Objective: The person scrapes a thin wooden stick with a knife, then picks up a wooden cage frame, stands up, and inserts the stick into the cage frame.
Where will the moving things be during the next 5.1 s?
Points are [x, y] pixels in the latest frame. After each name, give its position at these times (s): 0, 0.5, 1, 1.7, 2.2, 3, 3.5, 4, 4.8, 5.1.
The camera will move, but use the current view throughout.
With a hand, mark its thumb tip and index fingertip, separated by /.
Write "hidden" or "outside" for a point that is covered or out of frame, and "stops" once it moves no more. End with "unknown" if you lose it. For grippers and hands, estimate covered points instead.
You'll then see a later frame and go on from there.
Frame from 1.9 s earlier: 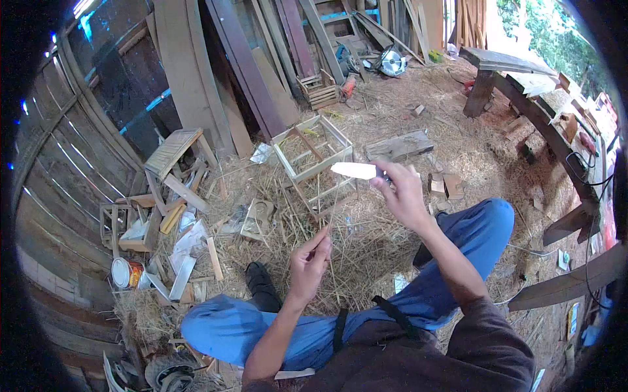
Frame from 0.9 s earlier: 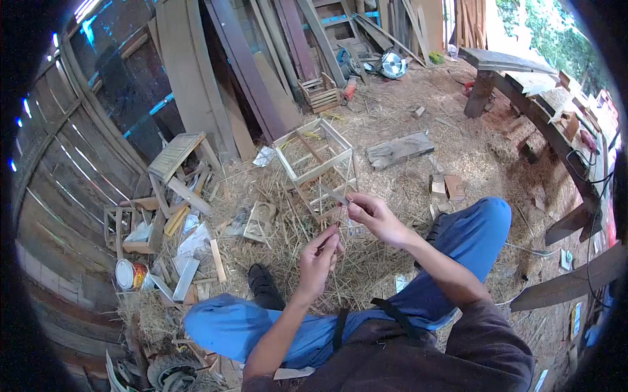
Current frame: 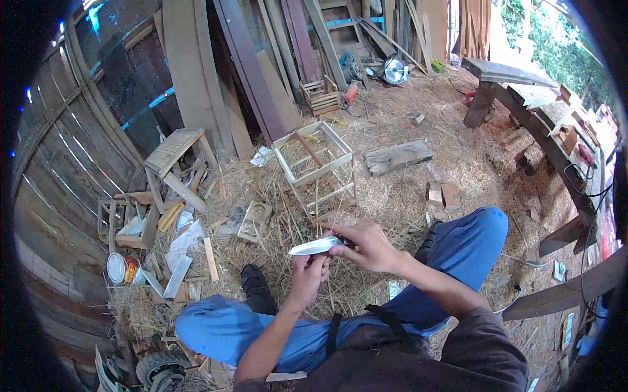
knife with dark handle: [331, 243] [336, 235] [342, 232] [355, 209] [347, 223] [358, 199] [347, 221] [342, 220] [380, 178] [343, 231]
left hand: [325, 249]/[329, 238] [331, 248]/[334, 233] [324, 248]/[331, 246] [326, 249]/[333, 234] [325, 250]/[330, 235] [332, 252]/[339, 235] [332, 239]/[339, 229] [331, 245]/[335, 233] stops
right hand: [334, 253]/[328, 227] [339, 240]/[336, 219] [340, 243]/[339, 221] [352, 220]/[356, 202] [343, 234]/[345, 208] [357, 208]/[349, 188] [346, 230]/[333, 212] [345, 229]/[342, 210] [372, 187]/[373, 176] [340, 240]/[339, 221]

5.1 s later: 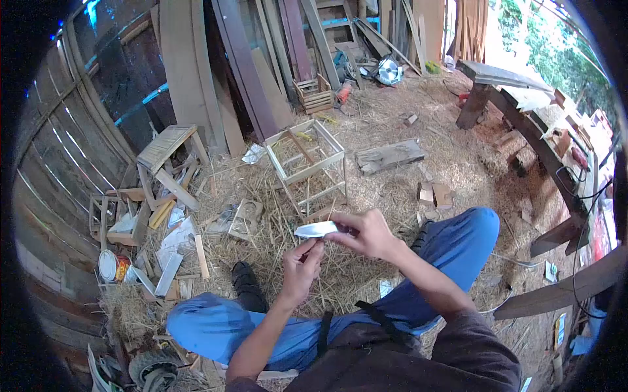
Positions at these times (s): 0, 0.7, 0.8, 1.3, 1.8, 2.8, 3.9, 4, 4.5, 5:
knife with dark handle: [335, 228] [345, 197] [374, 167] [331, 235] [328, 237] [340, 217] [379, 168] [383, 171] [356, 195] [349, 203]
thin wooden stick: [327, 223] [322, 221] [328, 223] [322, 247] [322, 247] [319, 226] [336, 230] [325, 223] [340, 232] [341, 229]
left hand: [320, 245]/[324, 232] [318, 238]/[323, 228] [319, 246]/[323, 231] [320, 243]/[323, 227] [320, 244]/[324, 232] [316, 239]/[318, 226] [323, 250]/[328, 236] [320, 247]/[322, 231] [329, 256]/[335, 239] [323, 247]/[327, 234]
right hand: [332, 237]/[330, 218] [343, 205]/[346, 193] [367, 176]/[370, 170] [328, 246]/[330, 227] [327, 245]/[331, 228] [338, 221]/[347, 208] [373, 174]/[378, 172] [376, 175]/[380, 170] [348, 207]/[352, 195] [348, 206]/[344, 206]

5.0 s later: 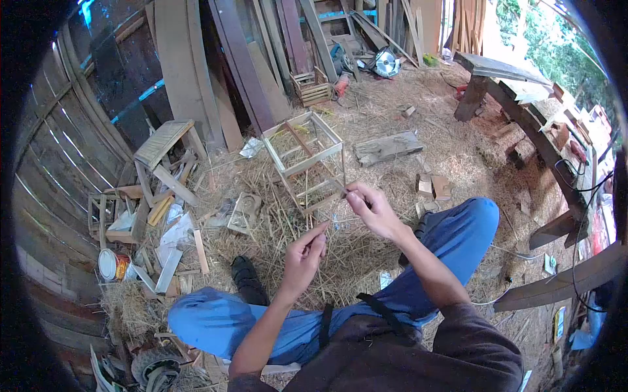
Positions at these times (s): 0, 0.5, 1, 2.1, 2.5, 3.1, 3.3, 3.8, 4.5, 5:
knife with dark handle: [348, 193] [354, 185] [347, 199] [349, 197] [339, 211] [344, 201] [332, 220] [361, 182] [340, 210] [334, 218]
thin wooden stick: [341, 220] [343, 221] [342, 222] [346, 222] [338, 224] [344, 224] [332, 226] [350, 221] [347, 196] [348, 195]
right hand: [348, 196]/[344, 196] [354, 192]/[352, 198] [349, 197]/[352, 206] [345, 204]/[342, 207] [344, 206]/[342, 211] [339, 210]/[336, 212] [334, 219]/[333, 220] [362, 184]/[362, 194] [342, 207]/[342, 208] [333, 218]/[333, 218]

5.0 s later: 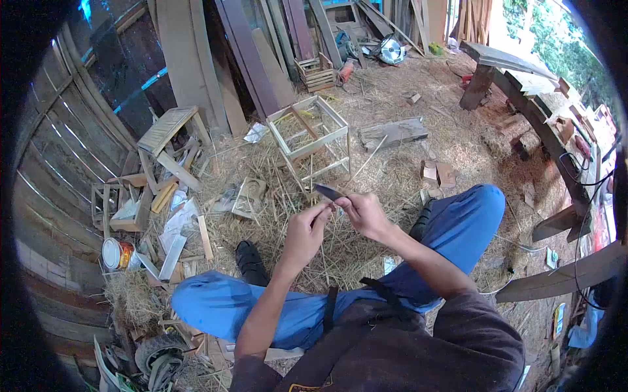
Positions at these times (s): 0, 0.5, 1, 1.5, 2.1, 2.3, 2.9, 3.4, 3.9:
knife with dark handle: [341, 199] [350, 181] [365, 171] [367, 171] [348, 187] [364, 163] [347, 182] [348, 176] [343, 183]
thin wooden stick: [354, 175] [361, 165] [371, 163] [372, 161] [372, 163] [367, 155] stops
right hand: [340, 199]/[339, 199] [350, 183]/[345, 183] [364, 172]/[361, 174] [374, 167]/[368, 173] [346, 187]/[343, 196] [360, 169]/[356, 174] [350, 184]/[347, 185] [348, 180]/[346, 180] [343, 185]/[341, 189]

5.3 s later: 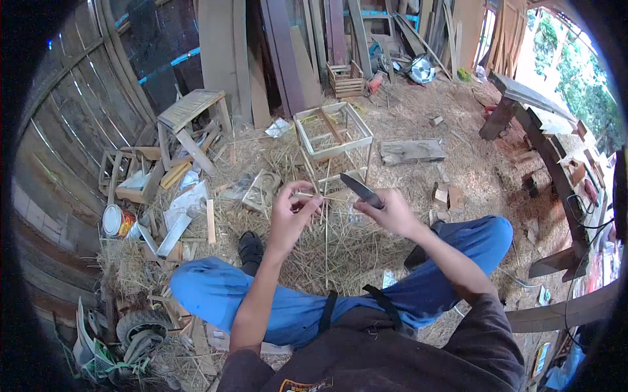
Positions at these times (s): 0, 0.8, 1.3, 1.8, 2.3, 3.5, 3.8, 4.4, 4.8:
knife with dark handle: [373, 199] [359, 198] [368, 192] [373, 186] [391, 171] [374, 183] [356, 210] [382, 183] [364, 204]
thin wooden stick: [327, 199] [322, 205] [338, 218] [340, 222] [340, 219] [349, 207] [343, 224] [346, 206] [339, 226]
left hand: [318, 197]/[314, 189] [323, 196]/[325, 197] [340, 209]/[343, 202] [341, 211]/[345, 202] [339, 206]/[342, 193] [345, 216]/[351, 202] [341, 215]/[345, 200] [342, 216]/[346, 203] [340, 214]/[341, 202]
right hand: [360, 208]/[365, 206] [359, 203]/[358, 197] [366, 199]/[367, 184] [371, 193]/[372, 181] [388, 175]/[393, 169] [377, 184]/[377, 178] [361, 207]/[364, 198] [373, 197]/[380, 184] [361, 211]/[367, 201]

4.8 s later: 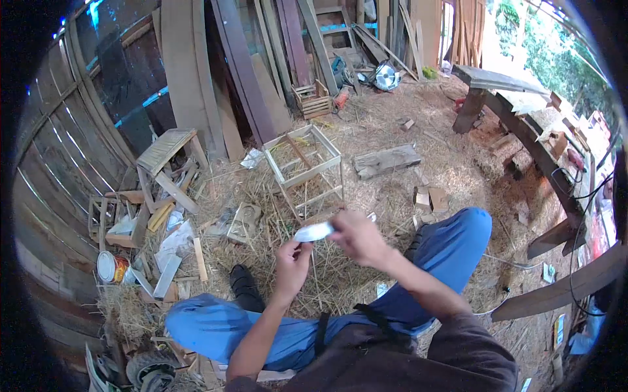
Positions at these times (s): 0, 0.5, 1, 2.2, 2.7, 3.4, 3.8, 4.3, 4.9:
knife with dark handle: [333, 228] [328, 233] [329, 231] [333, 225] [328, 228] [330, 229] [332, 227] [327, 229] [364, 194]
left hand: [311, 241]/[312, 229] [314, 244]/[314, 234] [314, 243]/[320, 245] [312, 240]/[317, 235] [307, 238]/[314, 239] [315, 243]/[316, 238] [310, 242]/[315, 240] [311, 243]/[316, 241] [312, 243]/[312, 229]
right hand: [330, 235]/[335, 225] [326, 235]/[328, 226] [325, 241]/[329, 225] [329, 236]/[337, 221] [325, 231]/[329, 218] [328, 234]/[334, 224] [328, 239]/[334, 224] [325, 238]/[330, 224] [359, 199]/[362, 194]

